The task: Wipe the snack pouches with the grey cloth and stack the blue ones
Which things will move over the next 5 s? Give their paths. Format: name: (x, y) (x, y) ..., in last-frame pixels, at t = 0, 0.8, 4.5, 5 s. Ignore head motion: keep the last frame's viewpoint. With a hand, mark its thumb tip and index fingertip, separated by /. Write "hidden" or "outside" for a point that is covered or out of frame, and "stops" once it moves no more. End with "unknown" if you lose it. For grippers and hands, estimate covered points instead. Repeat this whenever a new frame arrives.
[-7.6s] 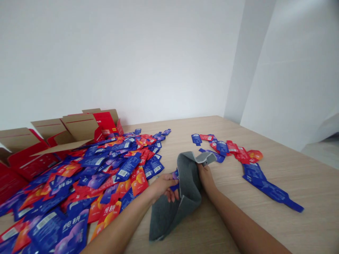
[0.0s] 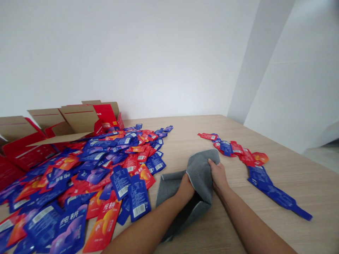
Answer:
grey cloth: (193, 187) (180, 192) hidden hidden
blue snack pouch: (225, 147) (225, 147) (202, 175) (202, 174)
left hand: (201, 174)/(203, 167) (140, 144)/(142, 143) (210, 180)/(209, 185) (211, 182)/(209, 187)

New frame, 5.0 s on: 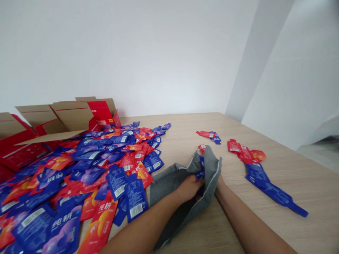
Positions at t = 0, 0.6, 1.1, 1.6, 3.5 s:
grey cloth: hidden (176, 190) (178, 192) (184, 191) (182, 200)
blue snack pouch: (201, 173) (146, 131) hidden hidden hidden
red snack pouch: (202, 149) (202, 149) (202, 149) (209, 143) hidden
left hand: (209, 180)/(208, 186) (151, 133)/(152, 138) (202, 145)/(200, 147) (211, 144)/(212, 143) (192, 171)/(193, 162)

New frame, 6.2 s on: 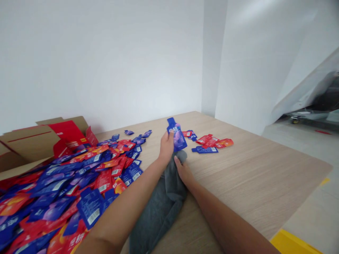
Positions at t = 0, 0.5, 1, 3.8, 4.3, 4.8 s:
blue snack pouch: (177, 135) (158, 170) (165, 181) hidden hidden hidden
blue snack pouch: (206, 150) (206, 150) (206, 150) (206, 150) (191, 144) (143, 160)
left hand: (172, 132)/(176, 134) (160, 163)/(163, 163) (176, 177)/(176, 168) (205, 146)/(203, 143) (180, 141)/(181, 146) (149, 152)/(149, 155)
right hand: (177, 156)/(172, 158) (175, 157)/(167, 162) (167, 164)/(168, 161) unknown

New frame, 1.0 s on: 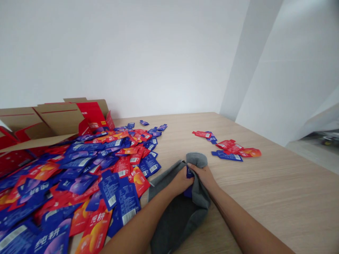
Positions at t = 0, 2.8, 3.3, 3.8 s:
grey cloth: (181, 208) hidden (181, 205) (179, 196)
blue snack pouch: (228, 156) (228, 156) (213, 144) (173, 152)
left hand: (196, 178)/(197, 168) (229, 151)/(226, 148) (208, 142)/(207, 147) (173, 147)/(172, 150)

